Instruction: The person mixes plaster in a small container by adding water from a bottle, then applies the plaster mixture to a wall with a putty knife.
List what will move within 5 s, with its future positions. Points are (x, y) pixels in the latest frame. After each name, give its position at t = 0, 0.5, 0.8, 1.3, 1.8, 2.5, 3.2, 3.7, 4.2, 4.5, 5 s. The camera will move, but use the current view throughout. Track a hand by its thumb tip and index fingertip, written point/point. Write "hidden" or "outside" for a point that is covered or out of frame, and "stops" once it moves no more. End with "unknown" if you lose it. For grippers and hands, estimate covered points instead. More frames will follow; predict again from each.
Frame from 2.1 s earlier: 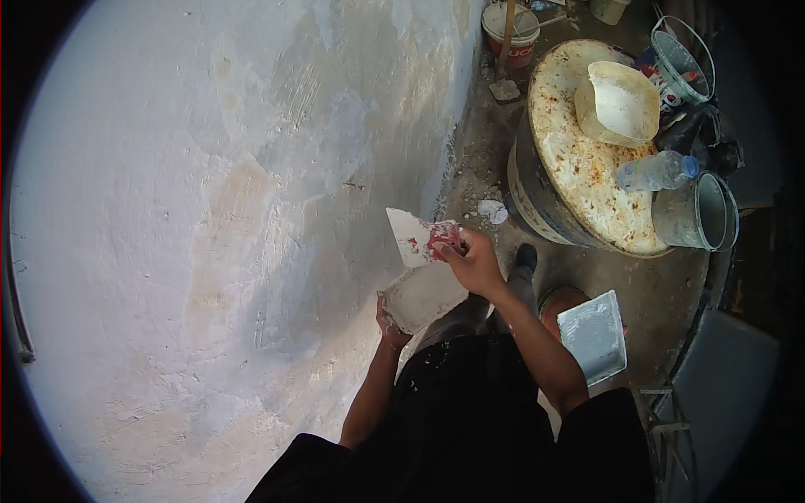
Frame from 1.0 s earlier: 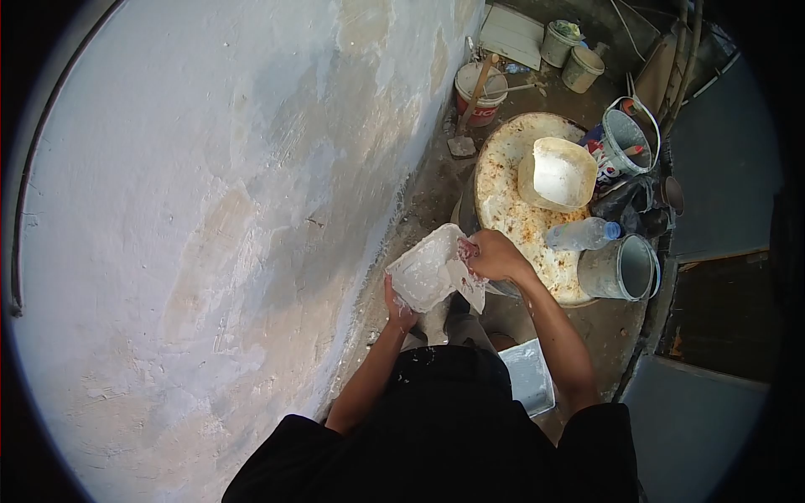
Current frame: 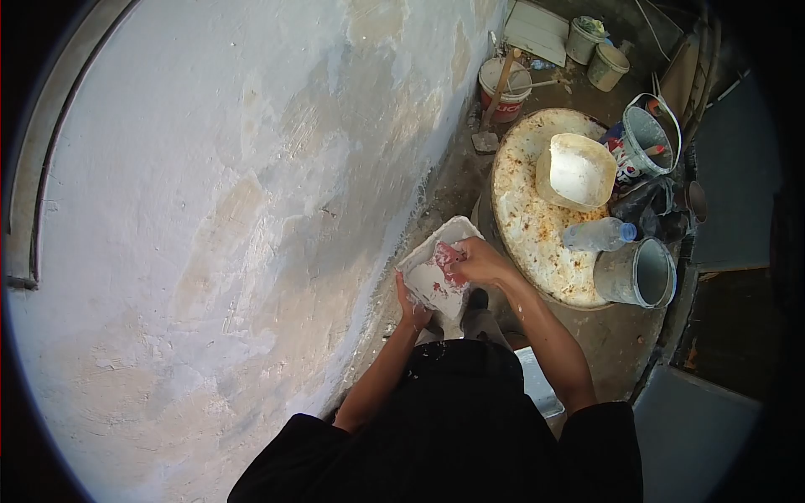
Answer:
red putty knife: (441, 277) (439, 276) (427, 282) (351, 247) (353, 264) (350, 248) (310, 273) (353, 246) (322, 257) (286, 271) (431, 279)
small rectangular plaster container: (439, 262) (439, 265) (424, 273) (380, 325) (372, 325) (369, 326) (385, 319) (367, 326) (378, 318) (376, 316) (389, 298)
left hand: (393, 271)/(425, 256) (388, 272)/(424, 257) (374, 280)/(407, 265) (340, 324)/(367, 317) (335, 319)/(362, 312) (332, 320)/(360, 315) (331, 328)/(352, 320) (329, 321)/(357, 315) (329, 320)/(355, 313) (323, 322)/(349, 314) (344, 296)/(374, 285)
right hand: (449, 269)/(448, 266) (443, 268)/(442, 264) (439, 274)/(437, 269) (347, 255)/(349, 253) (361, 273)/(363, 267) (352, 254)/(350, 250) (319, 284)/(321, 277) (357, 252)/(356, 248) (320, 266)/(321, 265) (285, 287)/(288, 280) (442, 282)/(443, 272)

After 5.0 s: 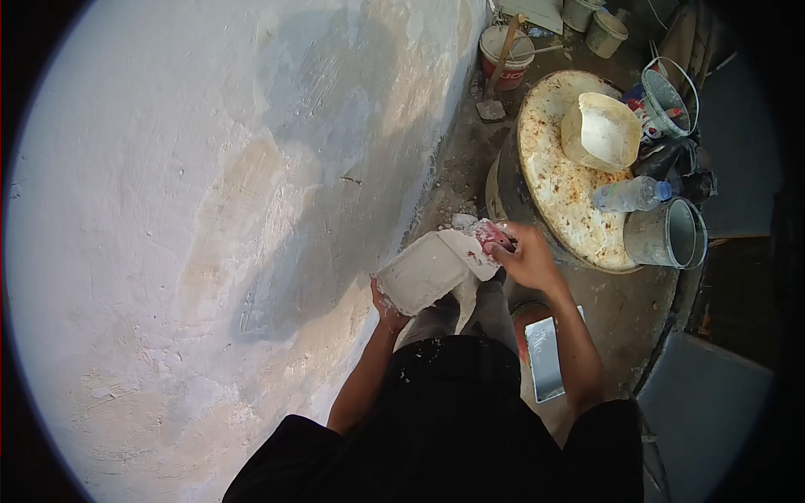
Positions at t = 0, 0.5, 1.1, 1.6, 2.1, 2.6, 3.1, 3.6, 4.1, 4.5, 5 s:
red putty knife: (479, 245) (514, 258) (508, 246) (490, 241) (486, 243) (486, 248) (475, 255) (463, 253) (452, 244) (393, 220) (336, 245)
small rectangular plaster container: (421, 273) (459, 245) (469, 231) (481, 230) (487, 230) (471, 234) (465, 239) (452, 240) (434, 261) (408, 296) (412, 291)
left hand: (371, 275)/(404, 260) (404, 248)/(437, 230) (420, 240)/(451, 220) (429, 241)/(461, 222) (433, 242)/(459, 220) (417, 248)/(449, 228) (409, 253)/(443, 234) (399, 257)/(431, 235) (388, 267)/(419, 247) (364, 296)/(393, 284) (357, 306)/(380, 294)
right hand: (492, 248)/(491, 237) (518, 235)/(515, 230) (515, 233)/(514, 232) (503, 232)/(501, 227) (496, 231)/(489, 226) (499, 236)/(492, 231) (492, 245)/(485, 239) (481, 248)/(476, 240) (471, 243)/(468, 236) (399, 229)/(401, 223) (336, 265)/(336, 254)

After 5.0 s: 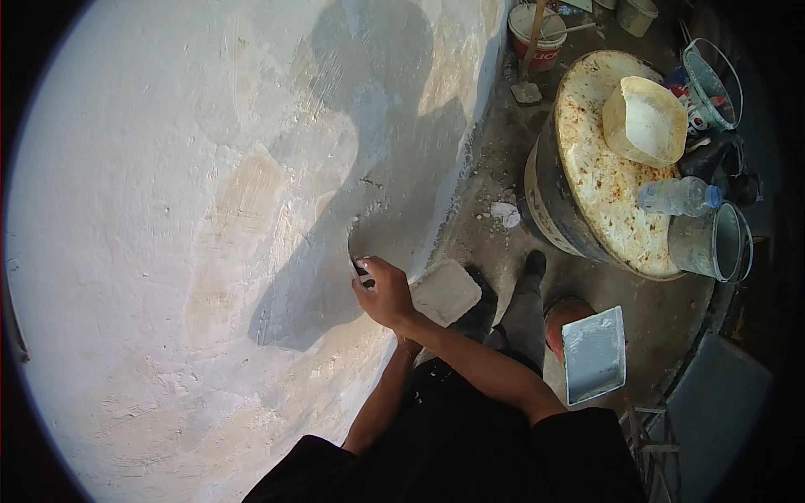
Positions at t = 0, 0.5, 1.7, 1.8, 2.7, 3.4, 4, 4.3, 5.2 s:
red putty knife: (356, 255) (403, 220) (403, 254) (402, 257) (341, 290) (386, 255) (361, 271) (364, 275) (335, 258)
small rectangular plaster container: (444, 293) (426, 307) (452, 307) (453, 309) hidden (452, 302) (451, 296) stops
left hand: (386, 308)/(410, 296) (384, 303)/(415, 292) (400, 306)/(431, 298) (403, 306)/(433, 300) unknown
right hand: (357, 276)/(356, 264) (411, 229)/(411, 225) (412, 259)/(412, 257) (409, 260)/(410, 259) (345, 309)/(348, 298) (394, 264)/(394, 265) (368, 280)/(368, 279) (378, 279)/(378, 276) (347, 265)/(346, 263)

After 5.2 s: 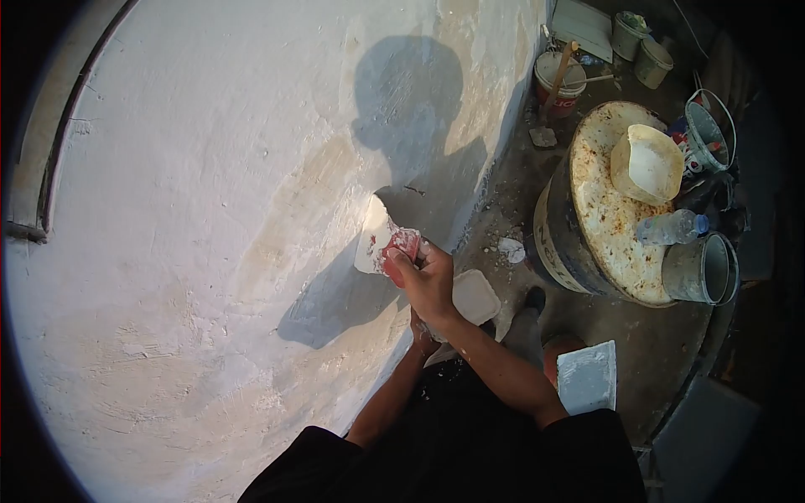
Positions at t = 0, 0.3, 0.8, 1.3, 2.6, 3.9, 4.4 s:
red putty knife: (384, 243) (392, 211) (315, 298) (393, 207) (489, 385) (466, 373) (456, 375)
small rectangular plaster container: (465, 302) (459, 308) (449, 320) (437, 363) (451, 354) (473, 346) (457, 349)
left hand: (408, 304)/(432, 296) (409, 303)/(439, 297) (401, 326)/(432, 317) (390, 373)/(418, 353) (400, 358)/(433, 340) (421, 350)/(459, 335) (405, 360)/(443, 341)
right hand: (395, 250)/(392, 249) (393, 237)/(399, 222) (329, 331)/(320, 318) (408, 224)/(408, 209) (498, 383)/(502, 370) (473, 364)/(470, 355) (466, 366)/(463, 355)

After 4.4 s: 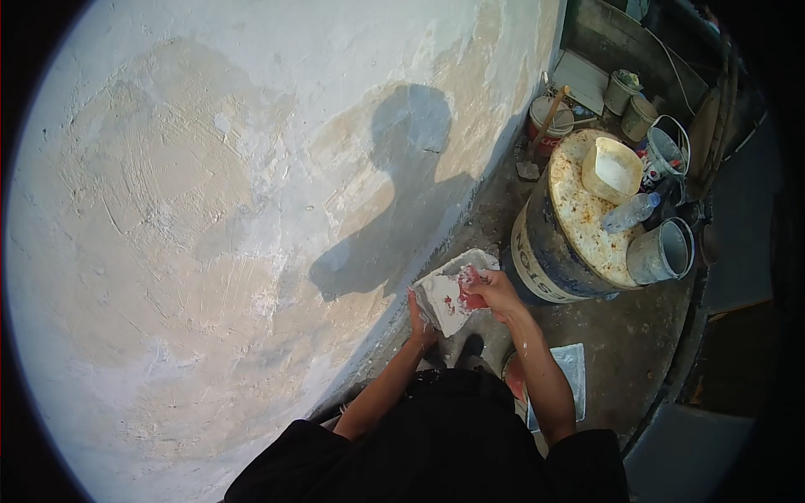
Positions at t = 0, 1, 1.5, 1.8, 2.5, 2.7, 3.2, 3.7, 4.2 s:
red putty knife: (454, 298) (459, 300) (469, 301) (474, 302) (472, 228) (448, 208) (438, 210) (455, 205) (454, 207)
small rectangular plaster container: (453, 284) (440, 293) (442, 306) (446, 309) (431, 326) (430, 319) (427, 310) (425, 313) (419, 313)
left hand: (405, 289)/(439, 278) (393, 298)/(425, 283) (400, 305)/(429, 291) (404, 306)/(431, 294) (391, 318)/(415, 315) (395, 308)/(413, 309) (389, 299)/(411, 298) (389, 300)/(407, 302) (382, 300)/(404, 301)
right hand: (465, 287)/(461, 280) (473, 291)/(468, 286) (483, 295)/(480, 292) (489, 296)/(485, 294) (474, 231)/(476, 231) (446, 212)/(448, 211) (441, 219)/(441, 214) (460, 210)/(459, 207) (459, 210)/(458, 208)

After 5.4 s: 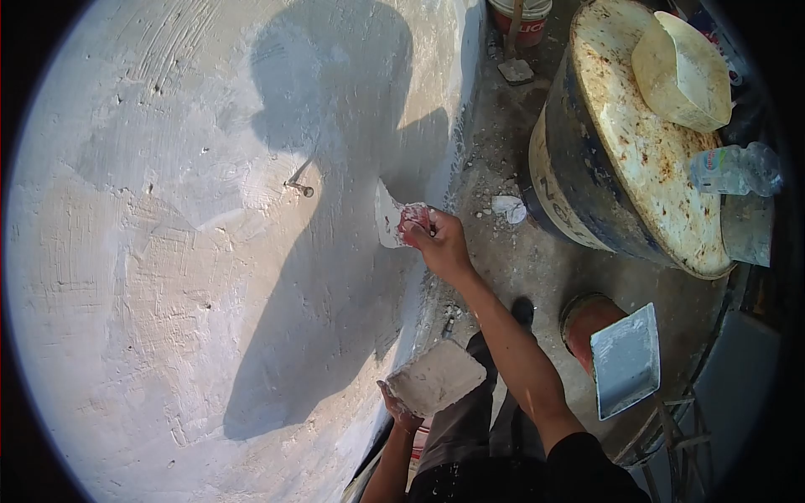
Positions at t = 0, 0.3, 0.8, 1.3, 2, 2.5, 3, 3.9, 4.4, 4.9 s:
red putty knife: (398, 219) (387, 228) (374, 243) (399, 246) (427, 201) (426, 222) (440, 197) (427, 206) (411, 214) (461, 192)
right hand: (409, 225)/(406, 226) (399, 237)/(397, 234) (388, 254)/(382, 243) (416, 255)/(412, 246) (426, 208)/(429, 205) (440, 231)/(438, 223) (448, 199)/(446, 196) (434, 208)/(429, 207) (420, 221)/(418, 217) (464, 194)/(463, 191)

